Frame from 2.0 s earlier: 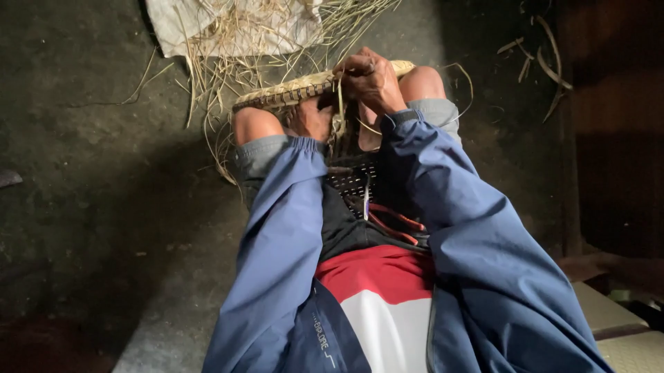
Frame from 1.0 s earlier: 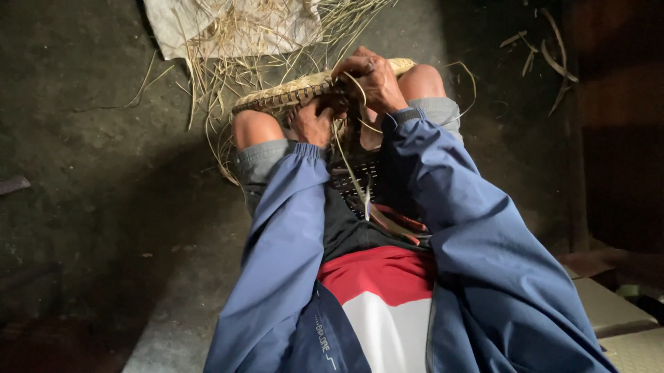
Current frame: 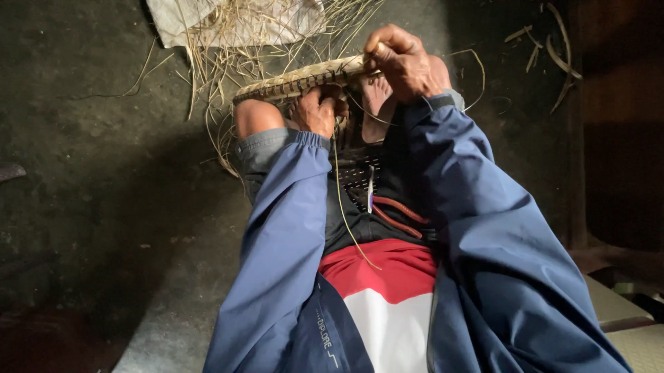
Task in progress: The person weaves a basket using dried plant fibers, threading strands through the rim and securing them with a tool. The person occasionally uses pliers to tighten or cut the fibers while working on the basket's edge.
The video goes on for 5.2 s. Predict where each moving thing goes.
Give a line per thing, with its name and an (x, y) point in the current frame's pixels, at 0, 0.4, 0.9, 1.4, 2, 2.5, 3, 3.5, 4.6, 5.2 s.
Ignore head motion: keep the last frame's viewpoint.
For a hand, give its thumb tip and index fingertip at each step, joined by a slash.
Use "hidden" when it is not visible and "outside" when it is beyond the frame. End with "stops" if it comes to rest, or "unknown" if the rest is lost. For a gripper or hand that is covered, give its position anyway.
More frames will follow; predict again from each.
woven bamboo basket: (322, 83) (323, 83) (324, 83) (336, 82) (340, 83) (344, 82) (337, 80) (338, 79) (355, 63) (336, 61)
long dried fiber strand: (337, 176) (337, 177) (333, 186) (335, 185) (347, 172) (352, 147) (319, 155) (321, 137) (334, 113) (376, 102)
left hand: (330, 98)/(319, 90) (336, 94)/(337, 103) (340, 109)/(340, 112) (346, 117)/(347, 119) (353, 143)/(355, 134) (320, 218)/(321, 203) (199, 201)/(182, 183) (249, 82)/(257, 94) (334, 42)/(333, 44) (332, 75)/(311, 58)
right hand: (371, 49)/(370, 49) (369, 48)/(365, 26) (350, 62)/(346, 62) (346, 59)/(344, 58) (342, 61)/(341, 60) (353, 47)/(350, 52) (350, 50)/(347, 49) (352, 58)/(352, 55) (360, 51)/(357, 49) outside

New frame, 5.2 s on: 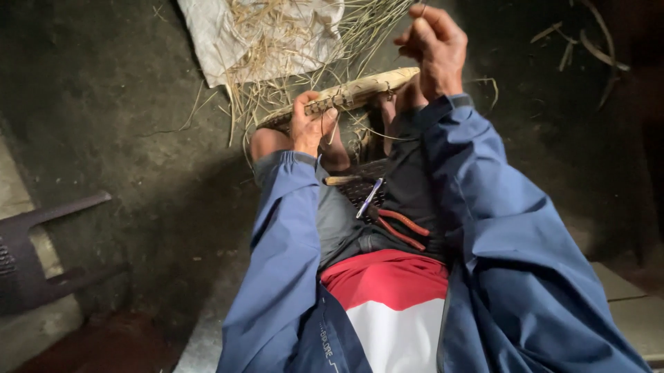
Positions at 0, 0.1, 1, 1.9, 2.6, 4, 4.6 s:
long dried fiber strand: (371, 132) (375, 131) (371, 134) (366, 130) (333, 121) (338, 118) (339, 118)
left hand: (335, 111)/(317, 98) (339, 107)/(319, 97) (341, 108)/(320, 99) (331, 105)/(316, 102) (338, 96)/(322, 94) (338, 100)/(321, 96) (333, 101)/(317, 98)
right hand: (416, 21)/(412, 11) (430, 10)/(428, 13) (350, 76)/(344, 77) (338, 64)/(336, 64) (347, 106)/(350, 109) (342, 108)/(354, 110) (348, 118)/(348, 113)

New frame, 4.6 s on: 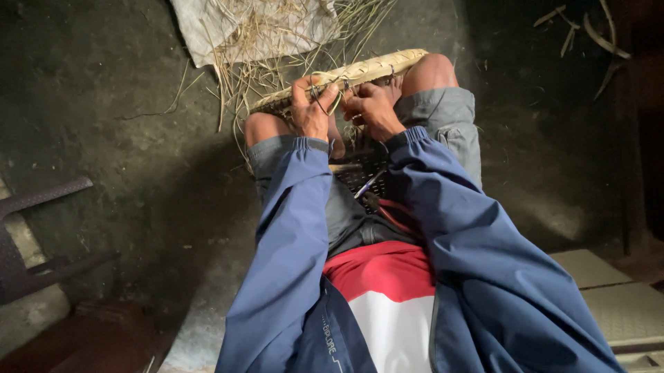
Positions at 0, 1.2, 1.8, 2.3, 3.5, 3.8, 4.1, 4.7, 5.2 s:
left hand: (330, 85)/(312, 81) (334, 86)/(331, 76) (337, 109)/(334, 84) (339, 105)/(330, 81) (341, 94)/(335, 80) (337, 93)/(332, 81) (339, 97)/(331, 86) (339, 87)/(334, 78) (341, 89)/(338, 83)
right hand: (345, 104)/(345, 99) (350, 109)/(344, 105) (339, 99)/(345, 102) (340, 114)/(344, 102) (356, 126)/(362, 122) (341, 100)/(342, 99) (354, 116)/(345, 116) (343, 106)/(342, 109) (346, 101)/(344, 104)

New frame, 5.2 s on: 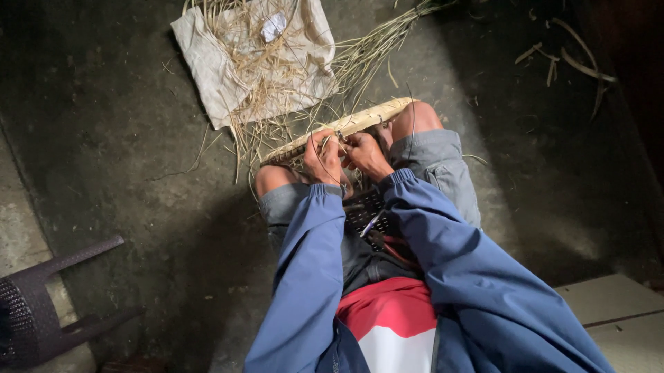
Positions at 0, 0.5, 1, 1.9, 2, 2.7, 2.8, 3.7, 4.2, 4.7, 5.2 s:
woven bamboo basket: (338, 131) (339, 131) (340, 129) (328, 131) (326, 130) (325, 124) (323, 127) (324, 133) stops
long dried fiber strand: (338, 147) (340, 148) (339, 147) (347, 157) (354, 159) (368, 143) (357, 145) (321, 146) (322, 149) (323, 152) (322, 155)
red-handled pliers: (392, 247) (392, 247) (392, 247) (392, 247) (392, 247) hidden hidden (337, 181) (344, 160) (344, 152) (342, 151)
left hand: (333, 137)/(330, 133) (335, 140)/(331, 134) (335, 140)/(329, 132) (331, 147)/(320, 127) (331, 148)/(319, 126) (344, 137)/(345, 131) (338, 142)/(339, 136) (318, 147)/(320, 144) (323, 145)/(322, 138) (326, 152)/(327, 149) (328, 155)/(330, 152)
right hand: (341, 146)/(340, 149) (342, 149)/(340, 153) (350, 152)/(343, 153) (367, 196)/(357, 192) (366, 207)/(357, 209) (390, 239)/(393, 235) (389, 251)/(394, 250) (344, 206)/(351, 200) (350, 178)/(349, 165) (347, 173)/(353, 173) (338, 173)/(345, 157)

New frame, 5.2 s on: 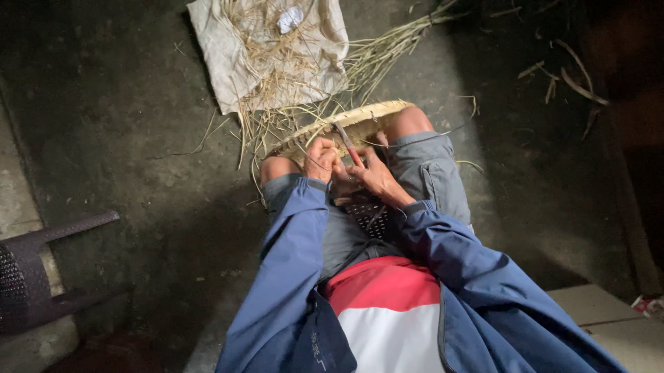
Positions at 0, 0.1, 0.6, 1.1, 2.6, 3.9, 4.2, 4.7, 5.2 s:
woven bamboo basket: (338, 126) (338, 126) (327, 133) stops
red-handled pliers: (351, 149) (351, 149) (350, 152) (349, 151) (376, 163) hidden (387, 247) (391, 252) (391, 252)
right hand: (345, 171)/(353, 155) (349, 173)/(352, 160) (351, 181)/(350, 162) (353, 176)/(349, 163) (375, 189)/(375, 168) (417, 284)/(407, 250) (386, 273)/(401, 254) (335, 187)/(327, 169) (334, 187)/(326, 186)

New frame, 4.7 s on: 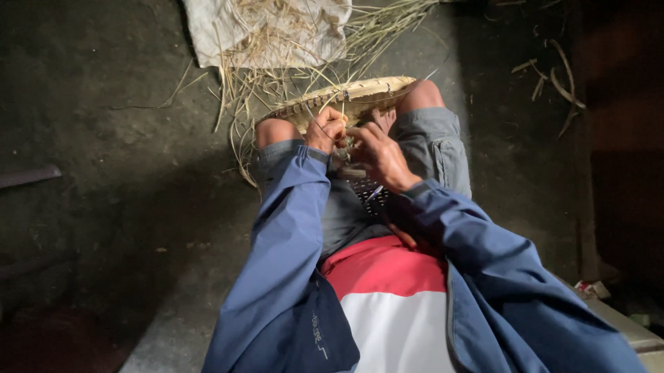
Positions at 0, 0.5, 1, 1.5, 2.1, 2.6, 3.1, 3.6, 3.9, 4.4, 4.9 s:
woven bamboo basket: (338, 102) (338, 100) (340, 98) (332, 94) (326, 93) (336, 95) (339, 92) (342, 94) stops
long dried fiber strand: (340, 116) (343, 116) (342, 115) (331, 90) (323, 95) (328, 100) (334, 96) (331, 101) (330, 103) (330, 101) (332, 99)
left hand: (343, 126)/(345, 121) (343, 121)/(345, 118) (338, 100)/(332, 92) (333, 88)/(329, 91) (333, 92)/(326, 94) (342, 96)/(333, 88) (342, 94)/(339, 87) (342, 94)/(339, 92) stops
right hand: (351, 153)/(345, 133) (349, 153)/(342, 151) (351, 153)/(341, 154) (355, 108)/(332, 100) (336, 41)/(327, 42) (360, 88)/(358, 85) (345, 85)/(348, 80) (355, 83)/(354, 78) (347, 85)/(354, 86) (346, 85)/(350, 84) (387, 56)/(386, 61)

